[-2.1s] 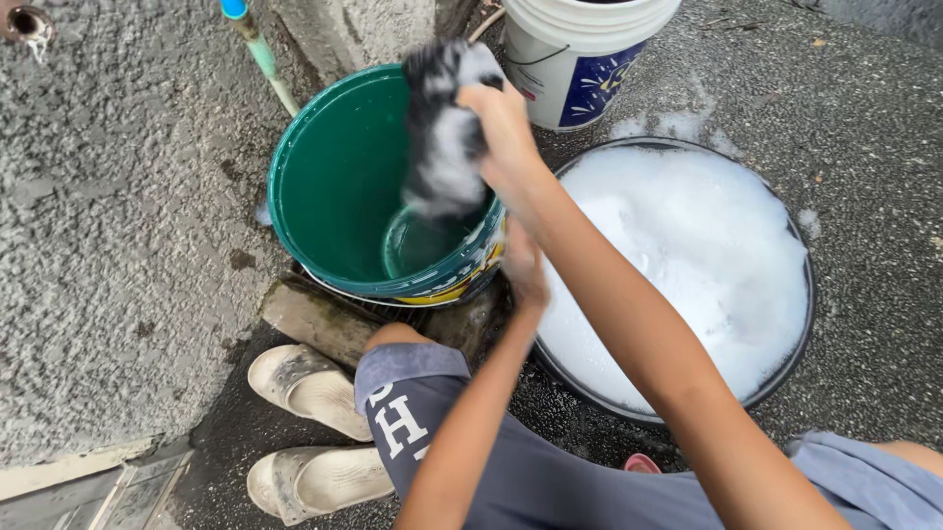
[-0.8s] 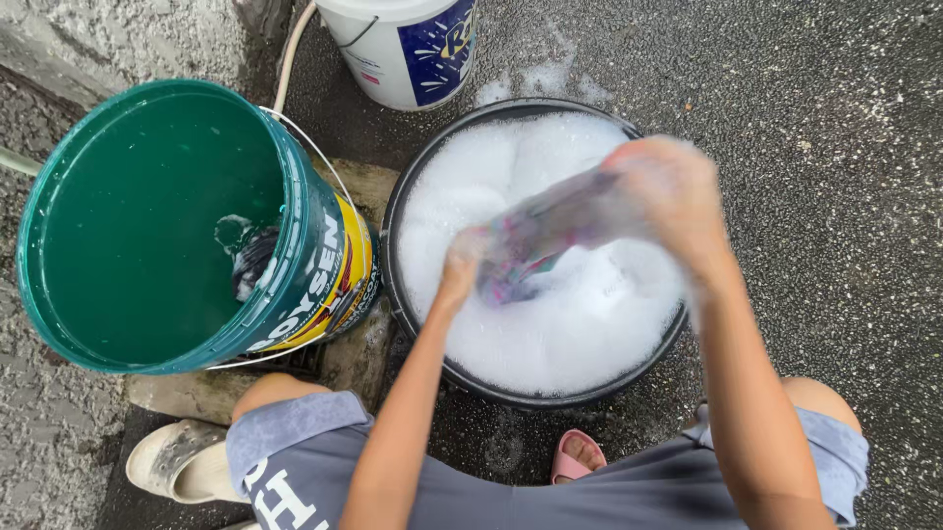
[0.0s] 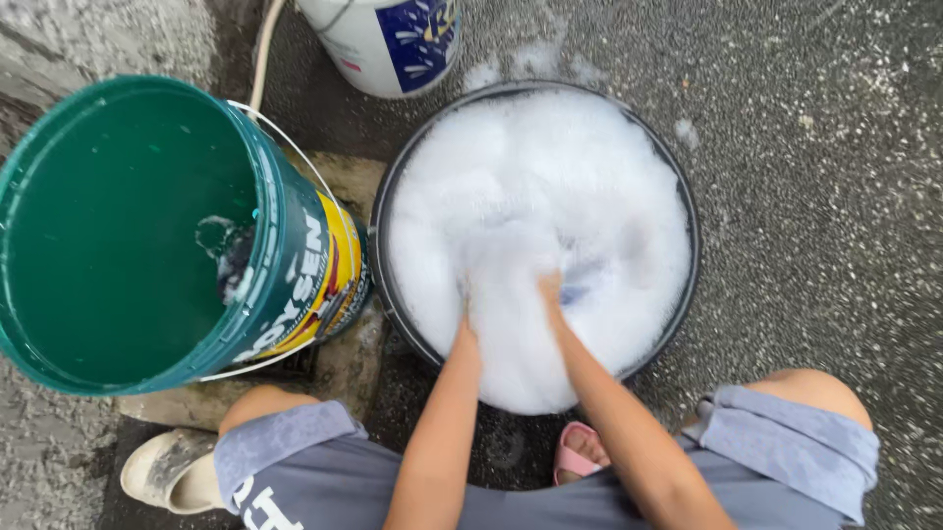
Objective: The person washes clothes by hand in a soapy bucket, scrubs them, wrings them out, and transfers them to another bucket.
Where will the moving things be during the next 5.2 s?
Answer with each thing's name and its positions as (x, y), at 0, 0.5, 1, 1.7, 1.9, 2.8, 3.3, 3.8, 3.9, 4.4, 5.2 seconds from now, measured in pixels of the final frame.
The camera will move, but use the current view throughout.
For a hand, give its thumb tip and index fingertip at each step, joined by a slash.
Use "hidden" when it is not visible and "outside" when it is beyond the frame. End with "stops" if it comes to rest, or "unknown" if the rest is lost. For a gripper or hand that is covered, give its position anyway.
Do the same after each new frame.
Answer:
pastel striped garment: (530, 280) (528, 248) (511, 246) (511, 255) (531, 199) (501, 222) (503, 236) (539, 241) (542, 234) (491, 250) (498, 250)
left hand: (507, 280)/(498, 276) (477, 218)/(473, 210) (527, 306)/(522, 290) (510, 276)/(511, 259) (517, 218)/(519, 196) (488, 272)/(478, 250) (528, 247)/(531, 241) (444, 236)/(450, 232) (417, 233)/(427, 227) (487, 294)/(478, 292) (503, 229)/(500, 220)
right hand: (498, 291)/(506, 281) (577, 220)/(599, 211) (555, 290)/(564, 277) (555, 194)/(550, 184) (591, 229)/(562, 220) (582, 224)/(586, 212) (530, 255)/(534, 255) (621, 215)/(631, 220) (640, 208)/(652, 207) (585, 219)/(591, 224) (497, 217)/(501, 240)

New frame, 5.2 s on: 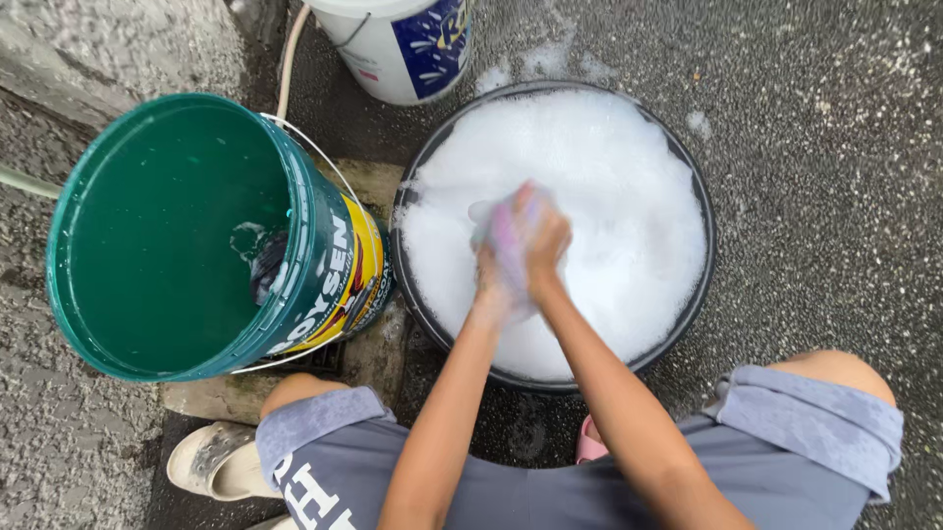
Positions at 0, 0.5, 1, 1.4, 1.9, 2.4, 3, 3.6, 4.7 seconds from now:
pastel striped garment: (511, 243) (540, 235) (540, 178) (504, 196) (507, 222) (532, 255) (502, 222) (526, 214) (550, 265)
left hand: (514, 222)/(512, 216) (515, 284)/(506, 288) (509, 161)/(532, 147) (456, 175)/(490, 161) (517, 196)/(524, 199) (515, 256)/(531, 256) (484, 203)/(494, 200) (528, 236)/(534, 211) (462, 268)/(455, 262)
right hand: (507, 211)/(513, 233) (566, 256)/(572, 238) (584, 226)/(574, 226) (568, 198)/(543, 198) (537, 181)/(536, 197) (562, 264)/(565, 266) (509, 227)/(520, 221) (541, 279)/(543, 230) (632, 209)/(622, 221)

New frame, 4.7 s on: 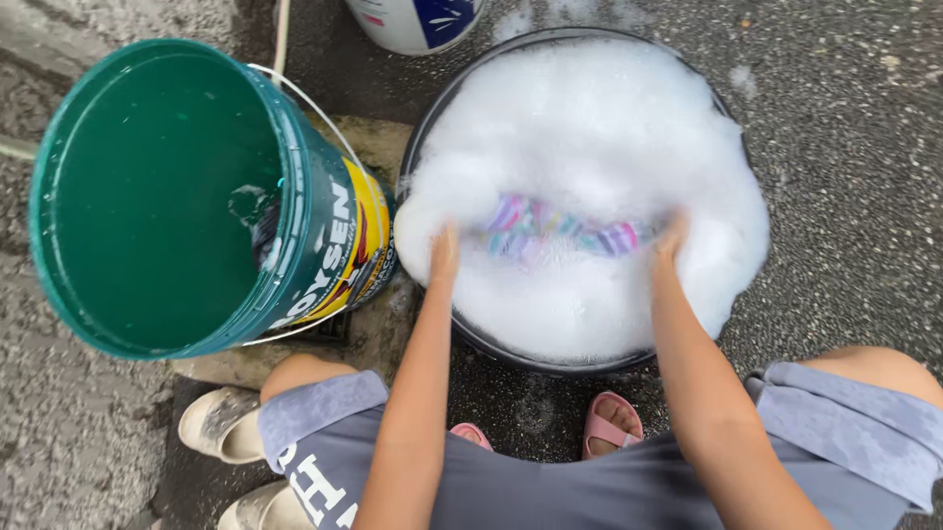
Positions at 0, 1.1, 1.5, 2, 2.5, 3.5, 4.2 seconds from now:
pastel striped garment: (557, 230) (493, 233) (506, 239) (536, 240) (521, 242) (525, 248) (505, 222)
left hand: (460, 228)/(453, 220) (489, 236)/(499, 231) (453, 204)/(466, 202) (484, 246)/(472, 224) (506, 257)/(504, 246) (462, 204)/(459, 203) (465, 231)/(482, 206)
right hand: (657, 173)/(643, 185) (514, 247)/(511, 243) (589, 206)/(585, 223) (581, 248)/(597, 245) (514, 252)/(521, 253) (602, 204)/(601, 203) (574, 209)/(566, 214)

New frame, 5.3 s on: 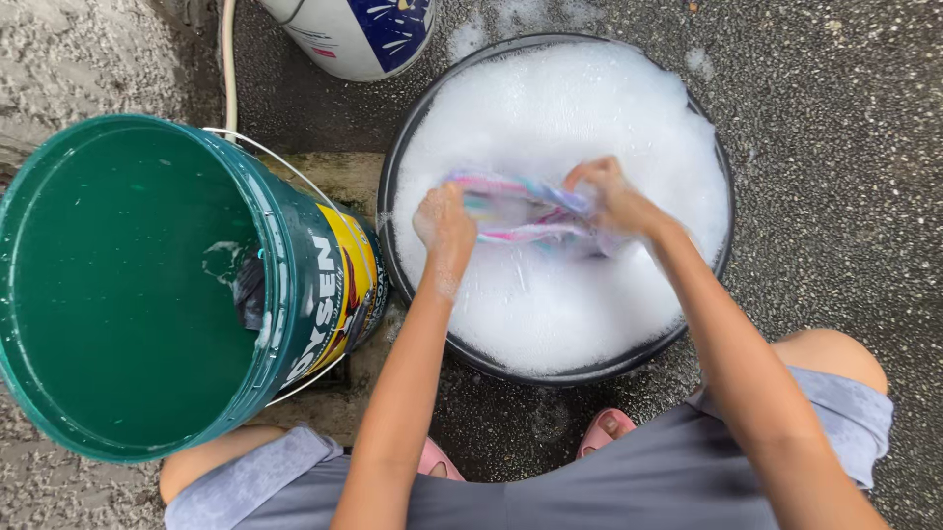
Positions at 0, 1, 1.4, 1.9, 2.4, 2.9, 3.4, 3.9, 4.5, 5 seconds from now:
pastel striped garment: (523, 211) (503, 204) (541, 193) (538, 232) (524, 236) (523, 187) (565, 164) (541, 190) (506, 263) (461, 244)
left hand: (462, 207)/(459, 199) (407, 198)/(414, 203) (464, 200)/(475, 165) (436, 212)/(429, 203) (538, 161)/(525, 146) (547, 230)/(498, 171) (510, 155)/(498, 129) (510, 189)/(502, 169) (520, 242)/(524, 227) (455, 190)/(459, 167)
right hand: (584, 223)/(565, 192) (598, 174)/(587, 150) (612, 199)/(578, 184) (630, 212)/(633, 200) (517, 203)/(526, 180) (518, 164)/(515, 172) (686, 182)/(658, 193) (601, 175)/(604, 137) (501, 326)/(483, 306) (452, 324)/(430, 322)

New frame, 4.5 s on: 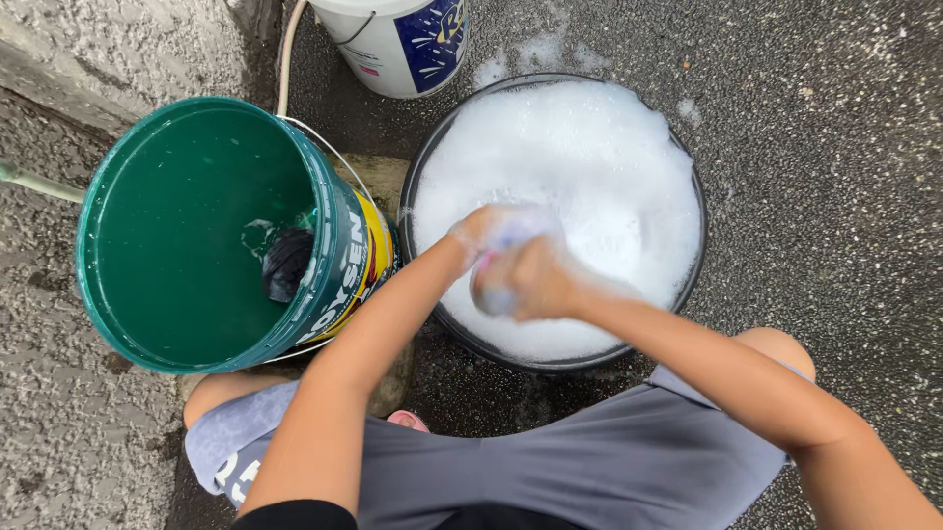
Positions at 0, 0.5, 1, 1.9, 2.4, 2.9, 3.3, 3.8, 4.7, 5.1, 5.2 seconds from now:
pastel striped garment: (508, 258) (470, 230) (224, 258) (250, 267) stops
large black garment: hidden hidden outside outside outside outside (439, 150) stops
white bucket with blue label: (393, 44) (393, 44) (393, 44) outside outside stops
left hand: (523, 243)/(528, 231) (475, 182)/(481, 163) (205, 227)/(194, 183) outside (368, 16)/(355, 15) (371, 27)/(350, 14) (373, 34)/(356, 22) (370, 36)/(354, 28) (377, 42)/(360, 37) stops
right hand: (501, 295)/(488, 277) (461, 284)/(444, 277) (303, 78)/(291, 75) (382, 36)/(378, 34) outside outside (509, 43)/(539, 38) (434, 25)/outside (392, 13)/outside outside outside

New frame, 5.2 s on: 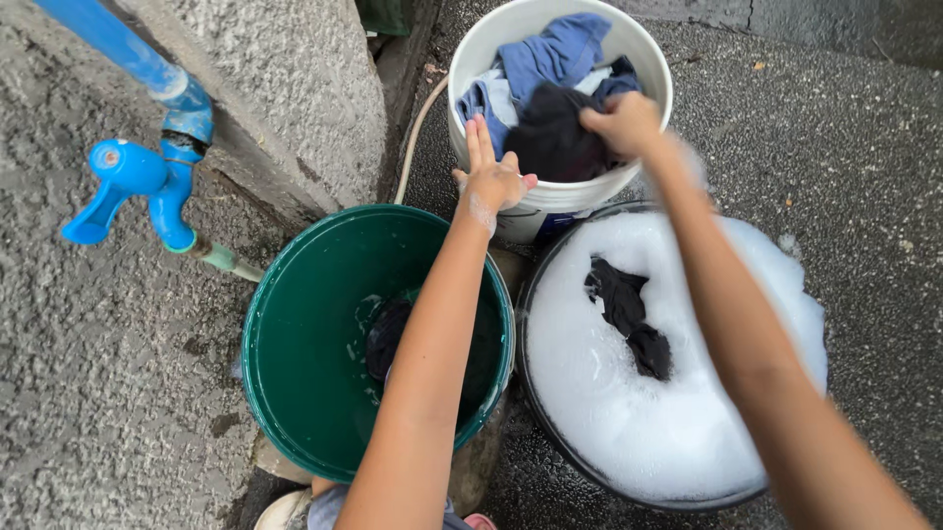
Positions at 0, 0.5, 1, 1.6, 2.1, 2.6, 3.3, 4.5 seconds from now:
large black garment: (626, 314) (626, 314) (626, 314) (626, 314) (626, 314) (626, 314) (626, 314) (704, 419)
black garment with maroon trim: (557, 132) (582, 149) stops
blue denim shorts: (548, 62) (547, 70) (644, 37) (646, 89) stops
light blue and dark patterned garment: hidden hidden (501, 102) (501, 100) (498, 98) (818, 195) (631, 314) (631, 314)
left hand: (535, 176)/(512, 169) (529, 177)/(504, 155) (533, 169)/(506, 156) (533, 178)/(503, 156) (529, 181)/(503, 162) (520, 177)/(498, 166) (518, 184)/(494, 173) (606, 392)/(620, 375)
right hand: (593, 112)/(614, 125) (477, 111)/(493, 106) outside (484, 121)/(468, 95) (529, 70)/(533, 58) outside (656, 262)/(662, 267) (687, 392)/(693, 391)

